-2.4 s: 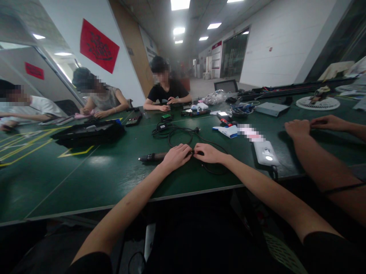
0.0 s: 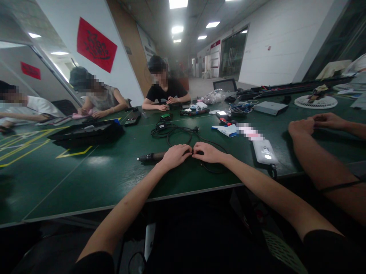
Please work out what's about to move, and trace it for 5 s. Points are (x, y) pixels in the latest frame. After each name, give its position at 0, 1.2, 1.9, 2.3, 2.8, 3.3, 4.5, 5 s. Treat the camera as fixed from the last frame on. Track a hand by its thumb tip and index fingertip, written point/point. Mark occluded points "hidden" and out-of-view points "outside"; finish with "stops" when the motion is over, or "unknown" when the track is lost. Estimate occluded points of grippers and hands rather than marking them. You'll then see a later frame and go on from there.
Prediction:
corded electric screwdriver: (164, 156) (78, 182) (102, 172) (131, 163) (147, 157) (154, 154) (158, 155) (159, 155)
left hand: (191, 153)/(191, 152) (106, 153)/(101, 157) (151, 142)/(152, 142) (174, 150)/(175, 150) (170, 151)/(171, 150) (174, 153)/(176, 146) (184, 153)/(182, 150) (185, 155)/(184, 151)
right hand: (194, 156)/(194, 156) (195, 150)/(196, 152) (193, 151)/(190, 148) (186, 163)/(184, 156) (209, 147)/(207, 140) (205, 146)/(201, 143) (192, 155)/(189, 154) (196, 160)/(198, 160)

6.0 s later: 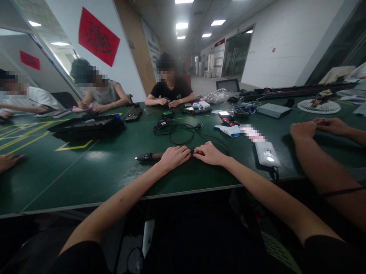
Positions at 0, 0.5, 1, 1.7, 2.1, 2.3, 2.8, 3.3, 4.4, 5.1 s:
left hand: (190, 156)/(189, 153) (190, 155)/(189, 152) (190, 155)/(190, 152) (190, 155)/(195, 150) (190, 155)/(197, 148) (190, 156)/(197, 148) (190, 155)/(198, 148) (190, 156)/(198, 149) (191, 156)/(198, 145) (191, 155)/(197, 144)

